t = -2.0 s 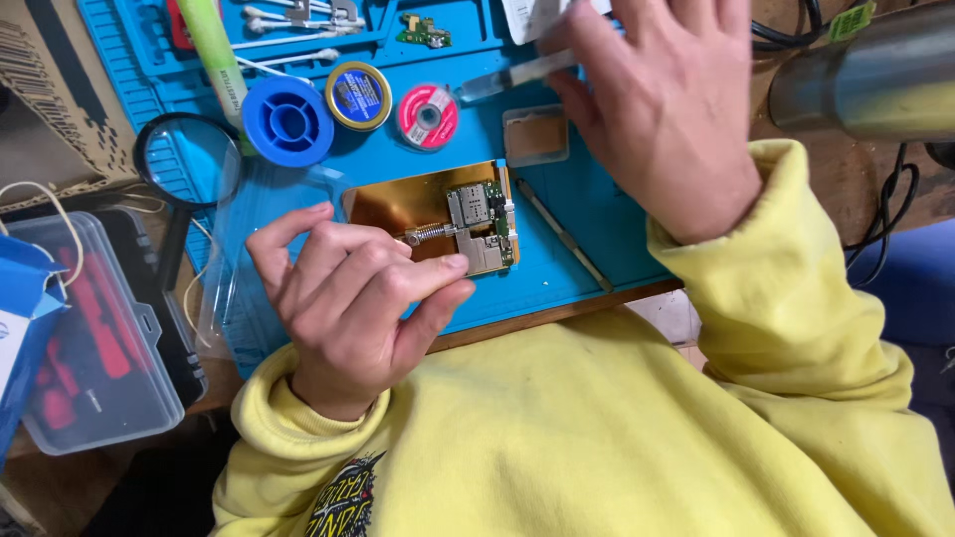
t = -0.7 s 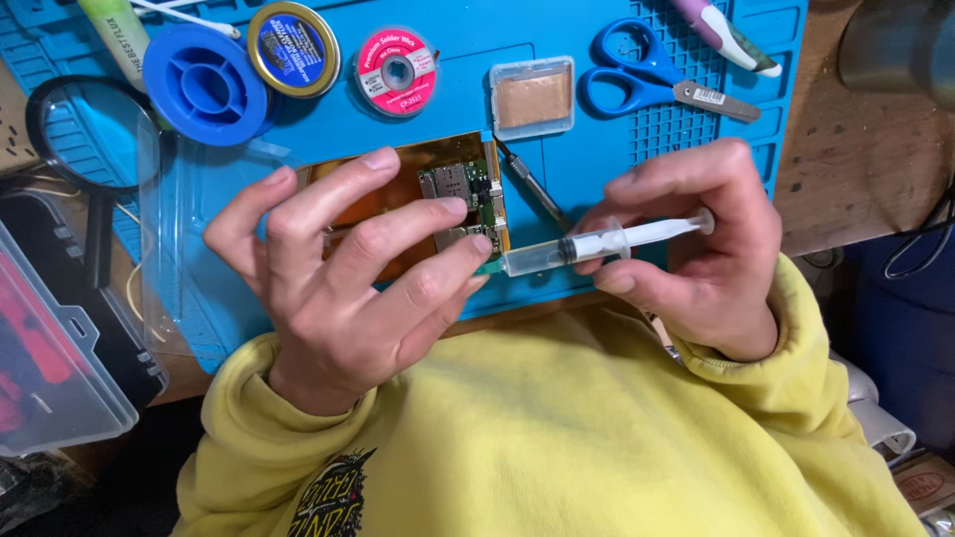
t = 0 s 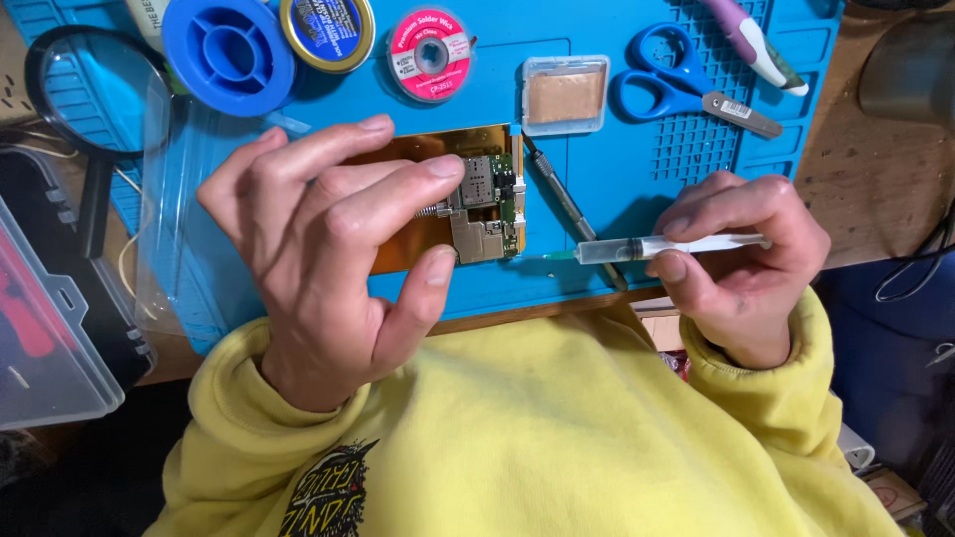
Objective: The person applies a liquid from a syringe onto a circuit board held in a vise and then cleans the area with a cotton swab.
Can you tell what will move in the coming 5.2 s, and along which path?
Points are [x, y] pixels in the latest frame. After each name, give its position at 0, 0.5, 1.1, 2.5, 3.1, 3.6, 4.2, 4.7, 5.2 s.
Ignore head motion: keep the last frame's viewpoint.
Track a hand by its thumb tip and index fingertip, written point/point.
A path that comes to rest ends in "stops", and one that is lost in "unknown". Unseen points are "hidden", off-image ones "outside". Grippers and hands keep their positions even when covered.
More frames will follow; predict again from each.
clear syringe with green needle: [657, 248] [653, 243] [651, 242] [683, 246] [675, 208] [659, 225] stops
metal precision craft knife: [573, 212] [573, 212] [573, 212] [573, 212] [573, 212] [573, 212] [648, 194] [573, 145] [573, 145]
left hand: [437, 246]/[441, 179] [444, 239]/[446, 170] [448, 232]/[446, 168] [444, 225]/[443, 167] [533, 361]/[436, 331] [424, 254]/[398, 285] [531, 365]/[442, 337] [482, 406]/[421, 358] [459, 413]/[396, 379]
right hand: [657, 252]/[683, 233] [655, 244]/[683, 233] [660, 244]/[686, 231] [700, 262]/[736, 229] [644, 204]/[709, 220] [576, 259]/[638, 224] [657, 215]/[684, 230] [459, 275]/[532, 278] outside

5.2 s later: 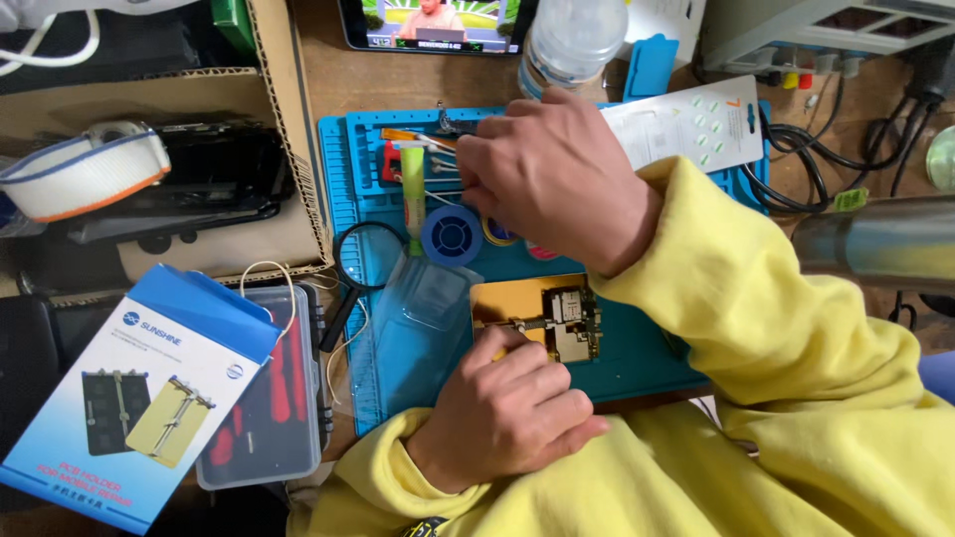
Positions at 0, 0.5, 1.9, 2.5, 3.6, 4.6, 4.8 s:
white cotton swab: [440, 145] [431, 146] [490, 144] [715, 306] [651, 342] [659, 344] [647, 343]
left hand: [617, 419]/[563, 413] [614, 417]/[557, 413] [620, 422]/[569, 415] [605, 381]/[566, 384] [587, 347]/[593, 296] stops
right hand: [475, 175]/[497, 183] [480, 172]/[501, 177] [524, 198]/[541, 184] [675, 326]/[676, 330] [620, 349]/[640, 354] [625, 353]/[636, 353] [611, 340]/[627, 350]

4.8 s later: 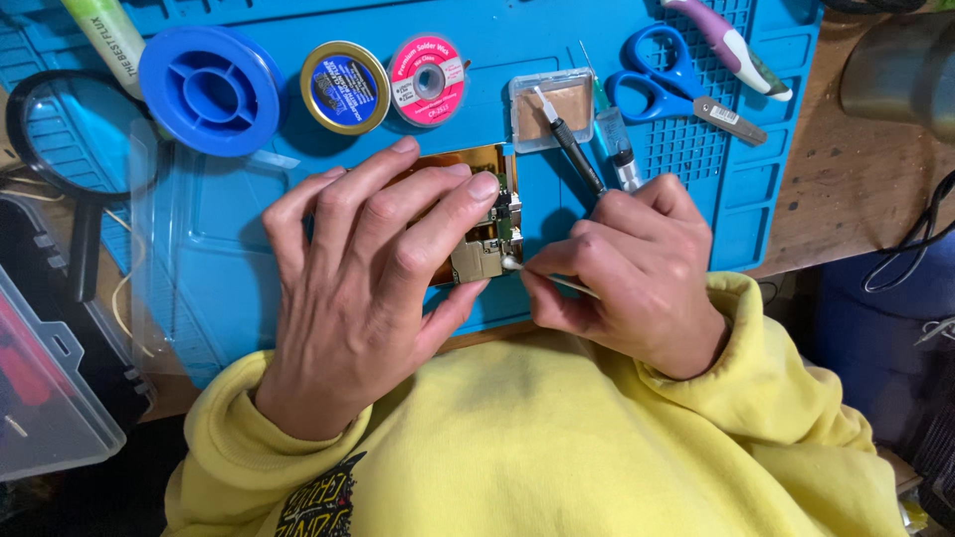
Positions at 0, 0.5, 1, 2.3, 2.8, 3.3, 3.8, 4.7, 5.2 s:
metal precision craft knife: [577, 158] [577, 158] [577, 158] [609, 191] [618, 265] [555, 327] [562, 355] [758, 267] [696, 267]
white cotton swab: [555, 277] [555, 284] [579, 280] hidden hidden [681, 178] stops
left hand: [488, 258]/[477, 191] [488, 263]/[479, 189] [488, 262]/[479, 189] [505, 271]/[472, 192] [521, 278]/[489, 191] [551, 375]/[529, 317] [550, 360]/[545, 320] [559, 280]/[538, 170] [490, 242]/[486, 164]
right hand: [521, 253]/[546, 264] [525, 260]/[556, 276] [549, 261]/[574, 274] [581, 196]/[630, 184] [606, 257]/[614, 250] [571, 341]/[572, 319] [570, 356]/[567, 333] [774, 283]/[759, 236] [677, 266]/[688, 245]

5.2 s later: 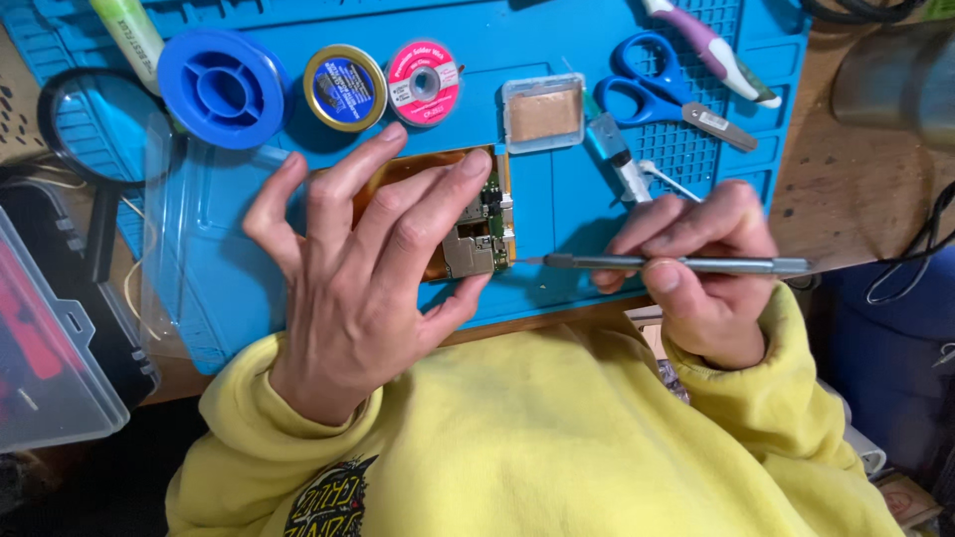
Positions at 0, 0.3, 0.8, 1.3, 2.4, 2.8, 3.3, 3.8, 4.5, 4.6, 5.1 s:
metal precision craft knife: [671, 264] [658, 275] [646, 274] stops
left hand: [481, 240]/[473, 164] [490, 243]/[464, 160] [512, 251]/[466, 163] stops
right hand: [657, 265]/[671, 246] [632, 276]/[661, 257] [625, 279]/[650, 262] [616, 285]/[646, 262] stops

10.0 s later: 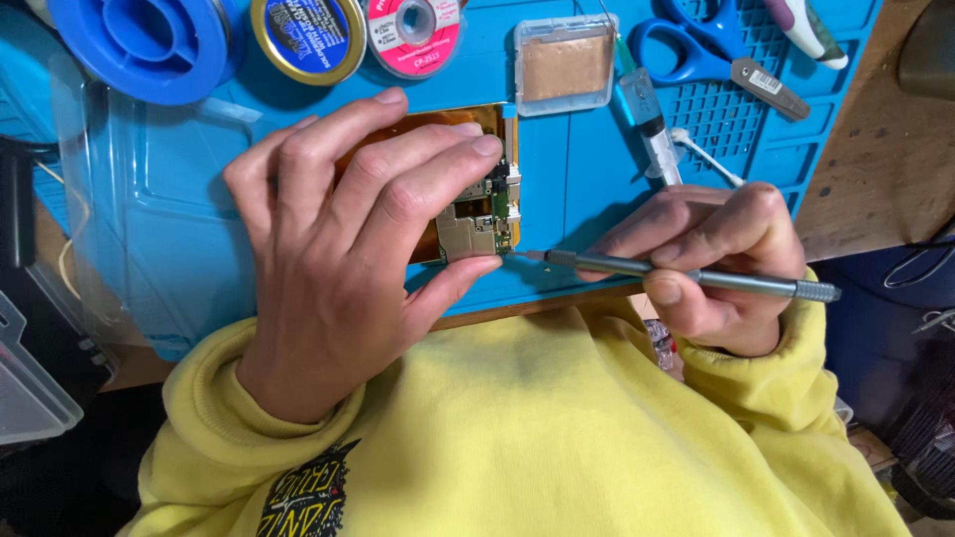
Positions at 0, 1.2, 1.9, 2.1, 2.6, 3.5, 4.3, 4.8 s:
right hand: [651, 281]/[691, 256] [641, 281]/[675, 255] [646, 279]/[679, 254] [641, 282]/[670, 254] [648, 278]/[677, 254] [644, 283]/[673, 255] [652, 280]/[682, 252] [660, 280]/[690, 251]

